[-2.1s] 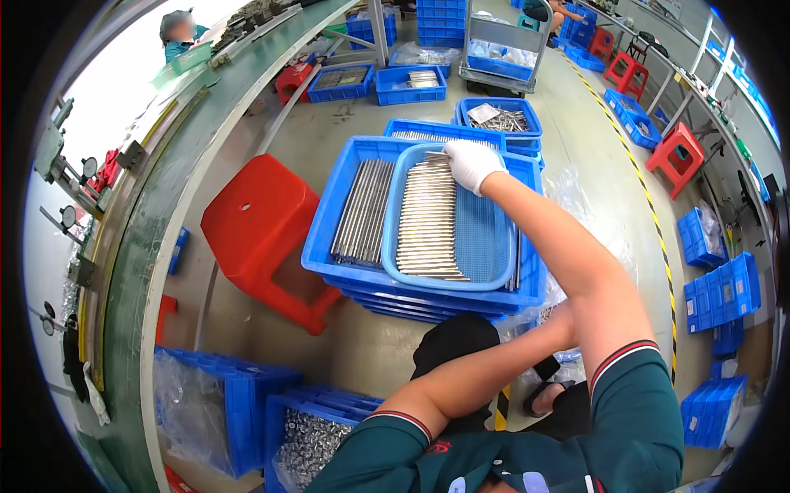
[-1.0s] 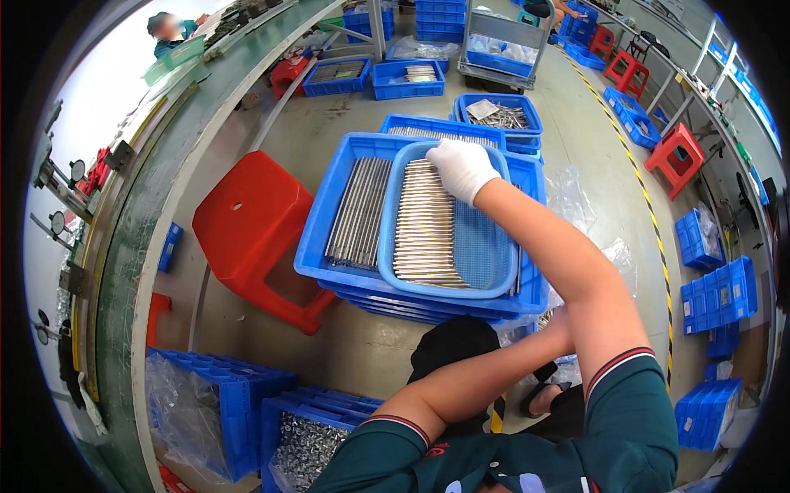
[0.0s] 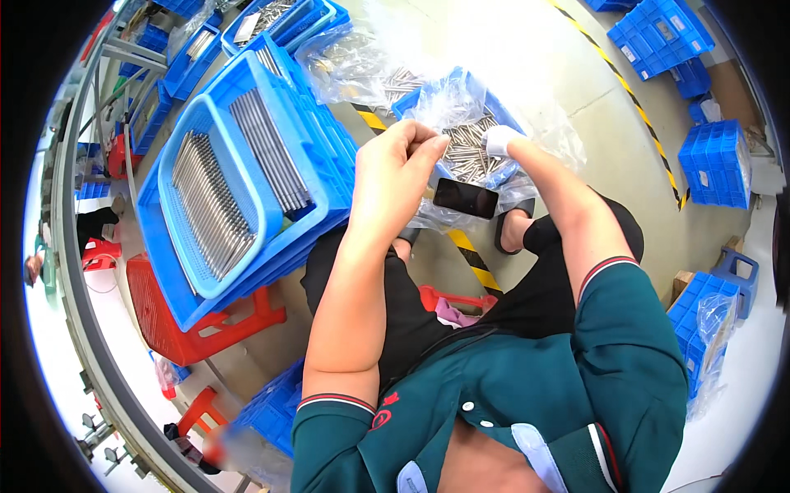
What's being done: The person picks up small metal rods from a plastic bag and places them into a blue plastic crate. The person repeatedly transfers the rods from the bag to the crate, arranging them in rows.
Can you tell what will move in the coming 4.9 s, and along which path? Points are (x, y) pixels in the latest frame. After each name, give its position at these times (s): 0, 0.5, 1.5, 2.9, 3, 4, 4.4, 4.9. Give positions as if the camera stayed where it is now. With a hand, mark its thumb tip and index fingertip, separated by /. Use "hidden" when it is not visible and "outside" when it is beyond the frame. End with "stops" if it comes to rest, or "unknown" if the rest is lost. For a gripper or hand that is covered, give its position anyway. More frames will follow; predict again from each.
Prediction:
left hand: (440, 142)/(436, 145) (440, 154)/(436, 156) (430, 161)/(427, 160) (387, 118)/(401, 120) (387, 118)/(399, 120) (381, 108)/(385, 116) (399, 115)/(404, 119) (401, 122)/(403, 125)
right hand: (489, 149)/(487, 148) (471, 147)/(475, 143) (464, 154)/(464, 156) (459, 136)/(461, 145) (458, 136)/(460, 145) (461, 119)/(463, 124) (448, 135)/(460, 138) (451, 138)/(459, 139)

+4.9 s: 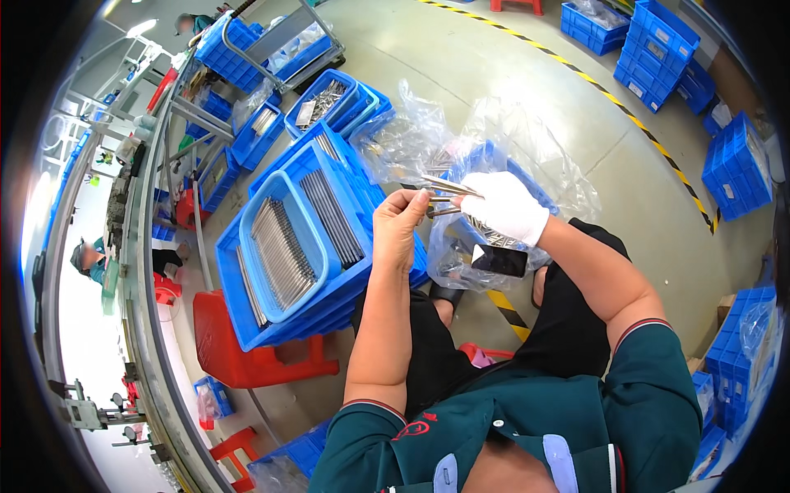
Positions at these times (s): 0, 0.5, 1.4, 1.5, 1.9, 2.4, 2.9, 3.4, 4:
bunch of small metal rods: (451, 195) (448, 193) (443, 206) (441, 208) (443, 214) (440, 213) (445, 219) (445, 213) (454, 215)
left hand: (423, 194)/(426, 196) (413, 193)/(424, 189) (409, 191)/(417, 195) (414, 193)/(421, 198) (422, 200)/(424, 210) (415, 201)/(419, 207) (418, 213)/(418, 207) (422, 203)/(427, 205) (417, 199)/(423, 197)
right hand: (458, 202)/(467, 203) (456, 202)/(464, 204) (450, 209)/(463, 215) (448, 212)/(461, 221) (452, 220)/(460, 223) (448, 218)/(461, 224) (453, 225)/(466, 231) (454, 218)/(463, 226) (463, 218)/(471, 224)

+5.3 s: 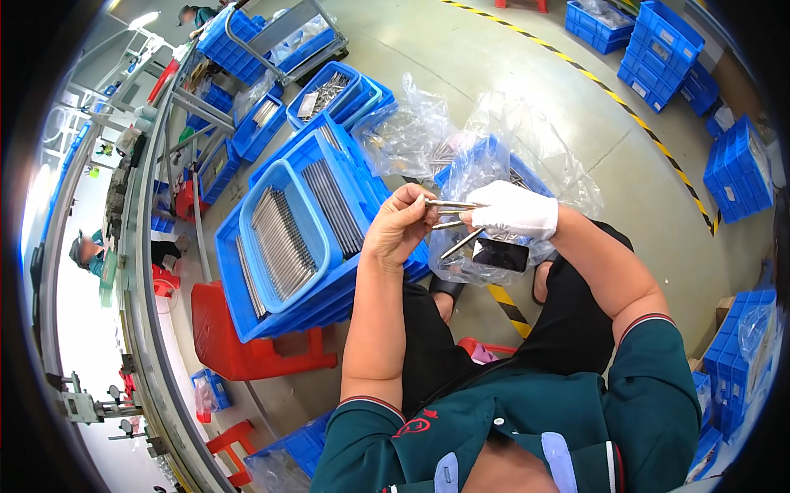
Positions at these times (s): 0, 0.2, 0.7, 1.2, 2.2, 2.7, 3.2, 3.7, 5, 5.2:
bunch of small metal rods: (456, 218) (455, 224) (459, 211) (446, 197) (461, 192) (459, 184) (460, 225) (463, 180) stops
left hand: (420, 201)/(427, 199) (423, 204)/(432, 200) (436, 193)/(437, 191) (401, 174)/(421, 180) (451, 181)/(463, 170) (431, 169)/(438, 176) (457, 189)/(451, 193) (405, 171)/(420, 182) (441, 180)/(446, 180) (434, 181)/(438, 183)
right hand: (464, 222)/(475, 231) (464, 227)/(474, 239) (467, 215)/(479, 223) (460, 212)/(465, 216) (451, 165)/(449, 166) (464, 166)/(461, 170) (460, 222)/(457, 241) (474, 189)/(468, 201) (475, 183)/(483, 183) (475, 186)/(482, 186)

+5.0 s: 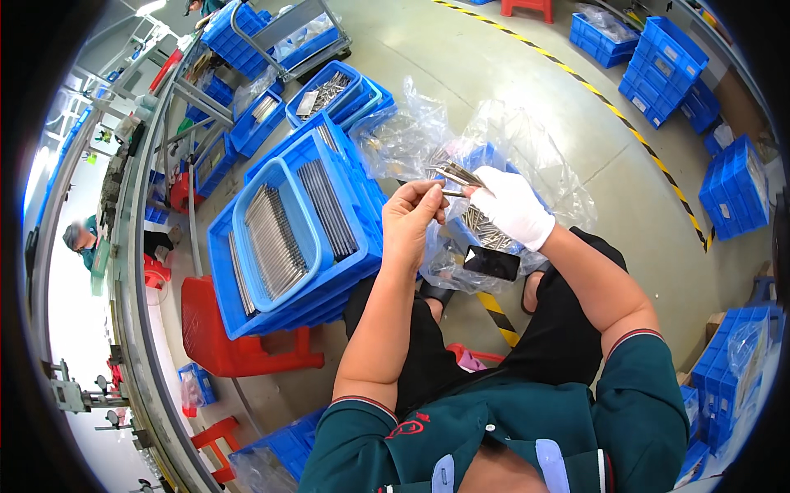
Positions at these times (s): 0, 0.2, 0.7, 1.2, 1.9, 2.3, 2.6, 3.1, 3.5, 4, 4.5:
bunch of small metal rods: (458, 180) (459, 183) (454, 196) (452, 201) (454, 196) (452, 195) (452, 194) (456, 201) (508, 175) (461, 215) (456, 211)
left hand: (436, 187)/(441, 186) (429, 188)/(432, 189) (422, 187)/(429, 191) (418, 193)/(427, 196) (420, 194)/(427, 190) (418, 188)/(435, 189) (425, 192)/(433, 192) (433, 197)/(435, 213) (391, 193)/(401, 212) (442, 205)/(444, 205) (443, 205)/(445, 200)
right hand: (470, 191)/(478, 191) (469, 194)/(477, 194) (464, 207)/(470, 211) (462, 210)/(471, 215) (466, 206)/(465, 212) (464, 204)/(465, 211) (462, 204)/(468, 214) (469, 209)/(471, 215) (506, 194)/(509, 204) (472, 220)/(481, 226) (467, 221)/(481, 223)

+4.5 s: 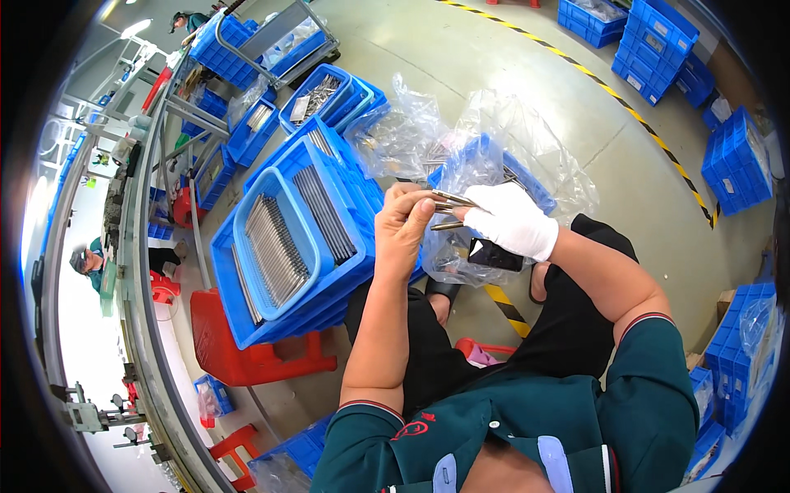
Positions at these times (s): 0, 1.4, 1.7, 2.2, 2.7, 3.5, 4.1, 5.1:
bunch of small metal rods: (451, 207) (452, 212) (454, 208) (429, 146) (287, 281) (284, 299) (280, 299) (290, 293)
left hand: (436, 203)/(438, 197) (432, 196)/(446, 199) (438, 194)/(449, 195) (434, 198)/(431, 210) (466, 213)/(455, 199) (485, 204)/(465, 174) (465, 206)/(452, 188) (451, 210)/(447, 193)
right hand: (462, 216)/(477, 218) (459, 218)/(471, 214) (460, 215)/(470, 212) (436, 166)/(432, 160) (296, 276)/(300, 266) (294, 290)/(287, 287) (280, 290)/(274, 290) (293, 261)/(277, 252)

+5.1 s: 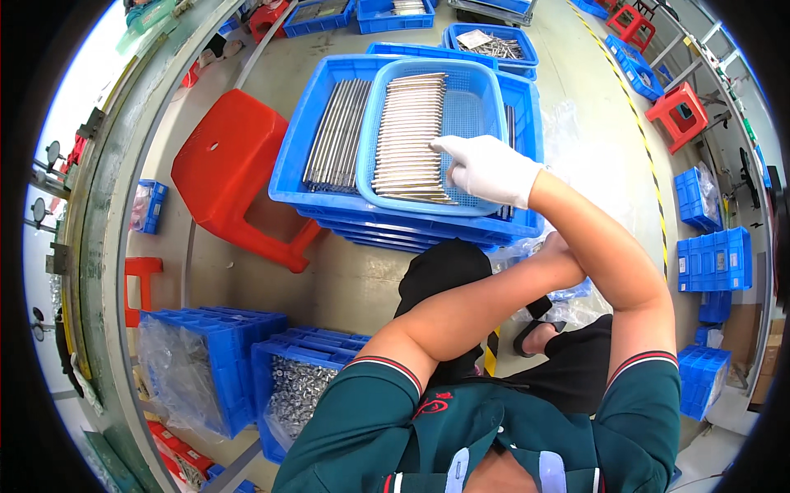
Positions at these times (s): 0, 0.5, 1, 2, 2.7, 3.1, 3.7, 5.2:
left hand: (598, 258)/(599, 243) (587, 241)/(583, 240) (599, 236)/(595, 241) (595, 241)/(593, 245) (599, 244)/(593, 248) (595, 243)/(590, 247) (597, 243)/(591, 246) (599, 211)/(602, 219)
right hand: (456, 169)/(436, 142) (609, 180)/(603, 172) (551, 267)/(549, 267) (541, 266)/(540, 267) (536, 265)/(535, 265) (530, 264)/(528, 263) (525, 266)/(523, 269) (630, 257)/(624, 267)

